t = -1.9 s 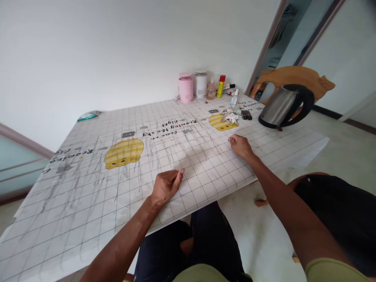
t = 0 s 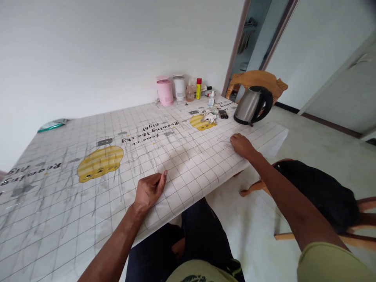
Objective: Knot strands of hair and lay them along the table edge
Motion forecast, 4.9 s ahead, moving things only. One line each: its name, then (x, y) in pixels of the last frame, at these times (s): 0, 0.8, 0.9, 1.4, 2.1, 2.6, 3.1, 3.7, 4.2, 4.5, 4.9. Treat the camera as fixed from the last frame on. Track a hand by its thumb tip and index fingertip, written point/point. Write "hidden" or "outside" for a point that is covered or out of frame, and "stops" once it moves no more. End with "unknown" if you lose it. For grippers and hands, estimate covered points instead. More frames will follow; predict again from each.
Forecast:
single hair strand: hidden (166, 137) (151, 143) (133, 149) (137, 145) (136, 149) (127, 155) (126, 161) (128, 156) stops
left hand: (168, 175)/(163, 187) (142, 144)/(150, 149) (137, 147)/(142, 150) (126, 150)/(130, 155) (128, 156)/(128, 147) (124, 152)/(127, 151) (118, 151)/(119, 156) (122, 155)/(122, 155) (115, 154)/(121, 153) (116, 154)/(123, 153) (118, 154)/(125, 154)
right hand: (233, 143)/(231, 145) (174, 143)/(167, 145) (162, 146)/(155, 149) (137, 142)/(140, 140) (144, 141)/(148, 145) (146, 146)/(148, 150) (141, 141)/(137, 151) (132, 161)/(133, 166) (137, 159)/(141, 163) (138, 159)/(141, 164) (140, 161)/(141, 167)

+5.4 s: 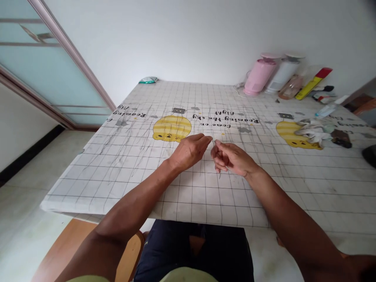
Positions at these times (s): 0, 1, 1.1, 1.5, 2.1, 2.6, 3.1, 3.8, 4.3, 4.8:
single hair strand: (213, 141) (202, 132) (201, 132) (200, 132) (197, 133) (208, 142) (206, 128) (217, 139) (215, 140) (222, 137)
left hand: (212, 142)/(211, 147) (185, 121)/(190, 123) (184, 121)/(189, 124) (182, 121)/(186, 129) (182, 124)/(184, 133) (202, 143)/(202, 151) (195, 120)/(198, 122) (210, 140)/(213, 143) (209, 141)/(211, 147) (210, 136)/(211, 136)
right hand: (217, 140)/(213, 158) (216, 145)/(216, 150) (215, 146)/(216, 151) (218, 144)/(217, 152) (217, 153)/(212, 144) (209, 152)/(207, 144) (220, 143)/(214, 141) (225, 137)/(220, 139) (222, 140)/(219, 142) (231, 137)/(227, 137)

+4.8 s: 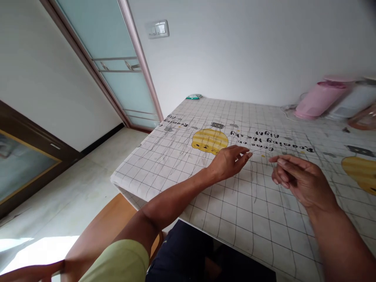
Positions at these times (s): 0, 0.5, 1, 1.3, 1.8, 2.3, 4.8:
single hair strand: (264, 158) (274, 158) (267, 161) (272, 159) (294, 151) (326, 149) (268, 159)
bunch of loose dark hair: (196, 157) (196, 157) (197, 155) (209, 149) (235, 160) (274, 174) (290, 175)
left hand: (251, 154)/(251, 154) (165, 120)/(165, 117) (175, 121)/(174, 118) (194, 120)/(192, 117) (247, 135)/(244, 129) (305, 157)/(305, 154) unknown
right hand: (276, 160)/(270, 159) (280, 158)/(275, 157) (272, 161)/(268, 159) (277, 158)/(273, 158) (301, 151)/(293, 153) (330, 148)/(321, 151) (272, 158)/(265, 162)

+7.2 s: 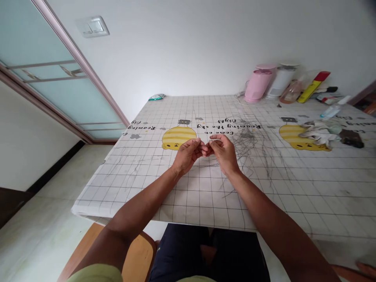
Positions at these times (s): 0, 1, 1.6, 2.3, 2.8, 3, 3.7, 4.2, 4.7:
single hair strand: (206, 143) (203, 145) (203, 146) (205, 145) (207, 145) (207, 148) (210, 153) (212, 150) (205, 148)
left hand: (200, 138)/(204, 145) (201, 151)/(202, 143) (199, 148)/(199, 141) (204, 148)/(205, 144) (204, 146)/(208, 151) (205, 147)/(208, 152) (212, 157)/(212, 163) (212, 157)/(213, 163) (203, 143)/(205, 151)
right hand: (209, 139)/(211, 138) (210, 147)/(203, 142) (205, 147)/(204, 146) (211, 149)/(205, 142) (211, 150)/(205, 143) (209, 145)/(205, 143) (209, 148)/(208, 147) (216, 137)/(211, 137) (205, 149)/(207, 151)

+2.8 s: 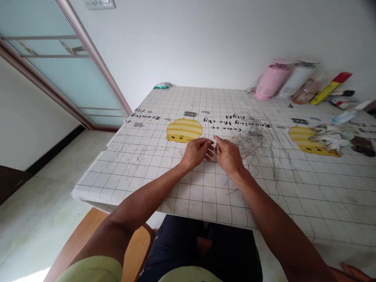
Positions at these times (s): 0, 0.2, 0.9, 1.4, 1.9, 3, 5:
single hair strand: (214, 140) (215, 143) (219, 148) (221, 146) (214, 143) (215, 138) (206, 148)
left hand: (211, 141)/(215, 146) (213, 141)/(215, 147) (221, 153)/(220, 158) (220, 153)/(221, 159) (212, 137)/(213, 146) (211, 136)/(214, 140) (139, 107)/(141, 109)
right hand: (218, 145)/(212, 138) (218, 140)/(213, 138) (219, 143)/(217, 142) (227, 132)/(220, 132) (214, 144)/(215, 146) (219, 139)/(215, 142) (209, 151)/(207, 150)

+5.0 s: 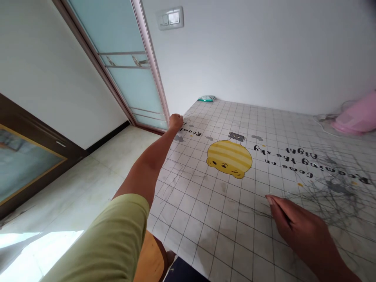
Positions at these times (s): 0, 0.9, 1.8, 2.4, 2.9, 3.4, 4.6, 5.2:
single hair strand: (266, 197) (354, 191) hidden hidden hidden hidden (282, 185) (281, 186)
left hand: (182, 119)/(184, 121) (247, 170)/(249, 174) (254, 177)/(255, 181) (255, 177)/(255, 180) (255, 177)/(254, 180) (255, 177)/(254, 180) (285, 193)/(278, 191) (281, 185)/(276, 184)
right hand: (272, 205)/(266, 200) (364, 193)/(346, 187) outside (365, 180)/(363, 182) outside/(369, 280) outside/(375, 271) (287, 184)/(284, 187) (291, 186)/(273, 191)

